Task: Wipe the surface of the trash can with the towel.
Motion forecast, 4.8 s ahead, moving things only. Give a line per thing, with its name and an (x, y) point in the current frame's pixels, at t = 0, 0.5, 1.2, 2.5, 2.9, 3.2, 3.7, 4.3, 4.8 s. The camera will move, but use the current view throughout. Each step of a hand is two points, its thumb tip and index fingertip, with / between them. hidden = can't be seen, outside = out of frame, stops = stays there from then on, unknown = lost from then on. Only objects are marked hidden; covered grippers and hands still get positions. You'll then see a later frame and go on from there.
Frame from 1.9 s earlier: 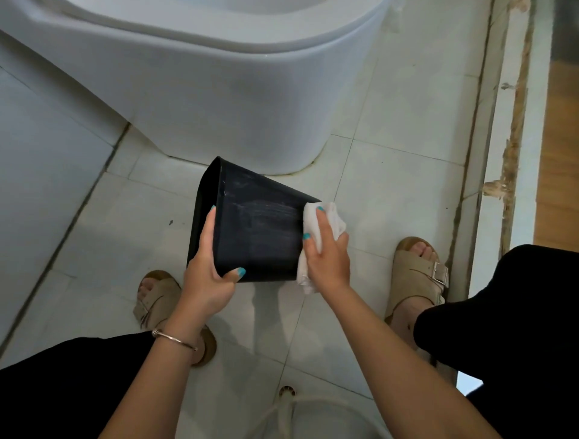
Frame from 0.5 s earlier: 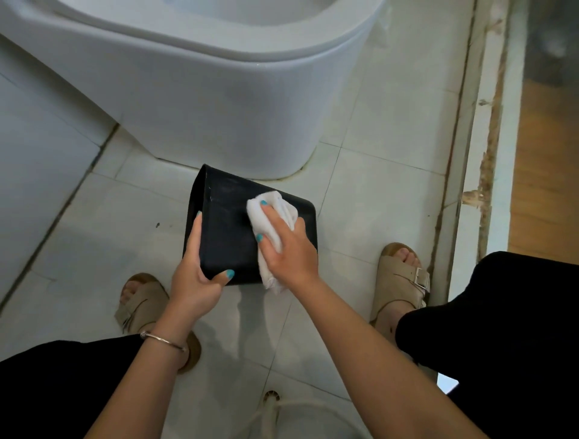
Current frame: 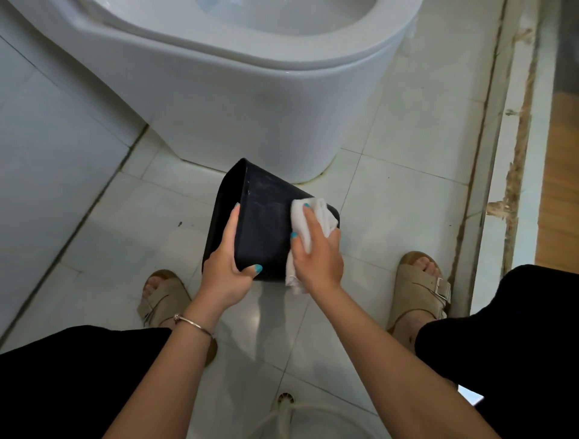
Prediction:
black plastic trash can: (265, 226) (262, 227) (258, 227) (261, 228) (265, 230) (257, 225) (269, 227) (275, 223) (247, 239)
white towel: (309, 234) (309, 233) (282, 222) (305, 229) (332, 235) (288, 222) (332, 235) (336, 238) (297, 228)
left hand: (257, 266)/(235, 204) (254, 264)/(229, 204) (261, 264)/(239, 202) (256, 266)/(228, 207) (259, 266)/(232, 205) (260, 263)/(238, 201) (266, 262)/(243, 200) (278, 234)/(256, 171) (258, 255)/(245, 191)
right hand: (297, 234)/(308, 205) (300, 233)/(308, 204) (273, 222)/(277, 189) (295, 230)/(299, 201) (323, 230)/(331, 205) (275, 222)/(279, 190) (325, 229)/(330, 204) (327, 232)/(336, 208) (288, 216)/(300, 183)

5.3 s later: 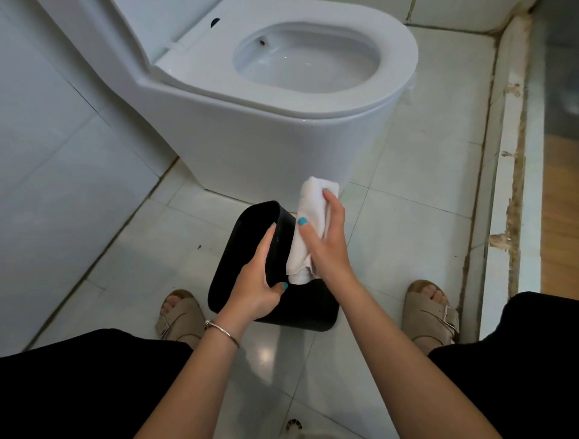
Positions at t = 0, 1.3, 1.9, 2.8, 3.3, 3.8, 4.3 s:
white towel: (310, 226) (294, 214) (331, 248) (320, 257) (311, 259) (302, 267) (307, 273)
left hand: (284, 284)/(273, 225) (286, 274)/(273, 218) (279, 275)/(261, 220) (267, 276)/(248, 223) (266, 278)/(244, 226) (272, 278)/(253, 225) (266, 278)/(244, 225)
right hand: (300, 220)/(321, 191) (288, 217)/(293, 190) (325, 245)/(331, 225) (315, 254)/(324, 228) (309, 254)/(322, 223) (307, 265)/(304, 232) (299, 260)/(317, 240)

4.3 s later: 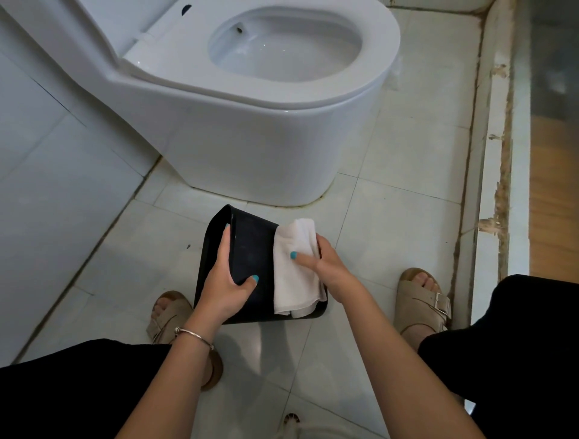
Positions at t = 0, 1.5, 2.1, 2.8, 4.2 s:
white towel: (298, 268) (290, 253) (307, 263) (278, 250) (273, 233)
left hand: (256, 276)/(229, 223) (266, 276)/(244, 222) (263, 274)/(239, 219) (275, 269)/(251, 217) (260, 274)/(243, 219)
right hand: (289, 256)/(306, 234) (285, 245)/(298, 211) (304, 254)/(315, 223) (273, 247)/(268, 209) (277, 226)/(257, 194)

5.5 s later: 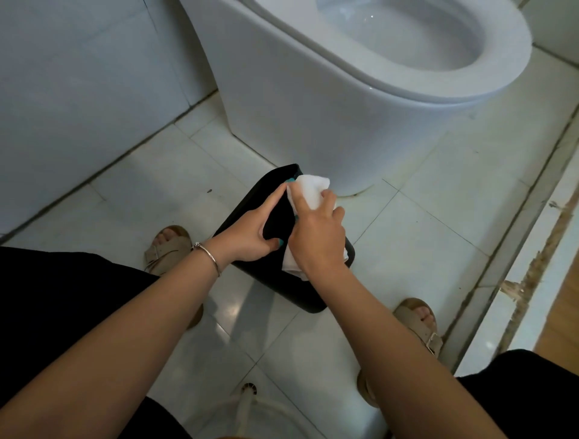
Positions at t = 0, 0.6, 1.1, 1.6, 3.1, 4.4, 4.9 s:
black plastic trash can: (279, 237) (281, 238) (284, 236) (287, 237) (295, 243) (275, 267) (273, 268)
white towel: (308, 217) (332, 252) (326, 248) (328, 253) (351, 278) (320, 290) (322, 298)
left hand: (279, 242)/(286, 182) (277, 244)/(277, 184) (281, 246)/(277, 185) (285, 249)/(282, 186) (286, 245)/(284, 176) (326, 236)/(321, 193) (304, 222)/(298, 173)
right hand: (305, 224)/(295, 179) (332, 241)/(354, 226) (325, 239)/(341, 209) (316, 240)/(350, 213) (357, 262)/(391, 252) (315, 269)/(363, 238) (312, 277)/(361, 249)

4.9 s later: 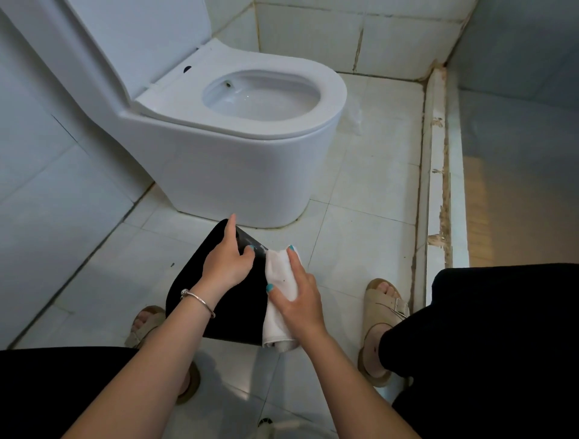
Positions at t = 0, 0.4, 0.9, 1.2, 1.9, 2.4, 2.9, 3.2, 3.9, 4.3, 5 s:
black plastic trash can: (237, 290) (236, 286) (238, 278) (243, 276) (262, 286) (255, 285) (260, 283) (261, 283) (258, 282) (258, 283) (270, 293)
white towel: (281, 295) (291, 288) (303, 287) (306, 285) (310, 289) (301, 288) (307, 276) (307, 267) (301, 257) stops
left hand: (249, 246)/(231, 213) (235, 256)/(223, 215) (228, 279)/(210, 230) (236, 283)/(213, 234) (241, 302)/(213, 262) (248, 312)/(209, 252) (240, 320)/(222, 252) (242, 321)/(221, 253) (243, 318)/(220, 252) (243, 320)/(221, 250) (272, 270)/(256, 217)
right hand: (269, 284)/(293, 245) (284, 275)/(309, 239) (295, 272)/(325, 241) (300, 271)/(330, 240) (304, 275)/(332, 243) (292, 275)/(316, 240) (300, 263)/(320, 229) (297, 257)/(311, 220) (293, 253)/(317, 221) (284, 261)/(307, 223) (294, 259)/(317, 211)

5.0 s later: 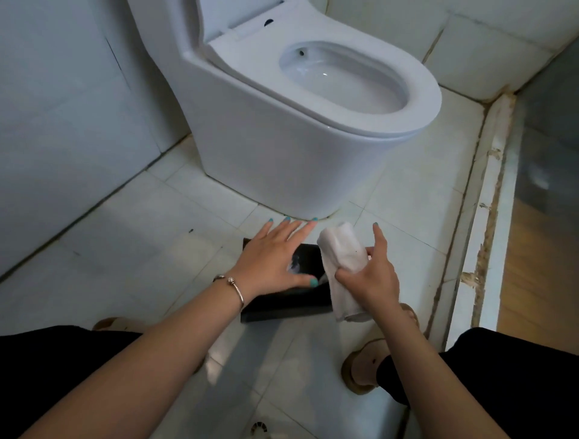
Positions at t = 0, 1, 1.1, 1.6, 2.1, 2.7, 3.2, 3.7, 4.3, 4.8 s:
white towel: (344, 268) (337, 253) (340, 254) (350, 254) (335, 251) (342, 235) (344, 266) (350, 259) (366, 258) (360, 274)
left hand: (319, 278)/(314, 216) (341, 213)/(342, 212) (338, 211)/(335, 209) (303, 259)/(304, 234) (297, 214)/(295, 205) (278, 240)/(291, 185) (306, 262)/(293, 218) (339, 270)/(352, 221) (312, 251)/(315, 208) (272, 320)/(253, 240)
right hand: (339, 270)/(376, 225) (370, 249)/(377, 218) (374, 242)/(383, 226) (383, 219)/(383, 215) (384, 249)/(401, 193) (400, 259)/(399, 196) (388, 257)/(417, 225) (474, 195)/(406, 186) (377, 243)/(412, 205) (368, 260)/(365, 233)

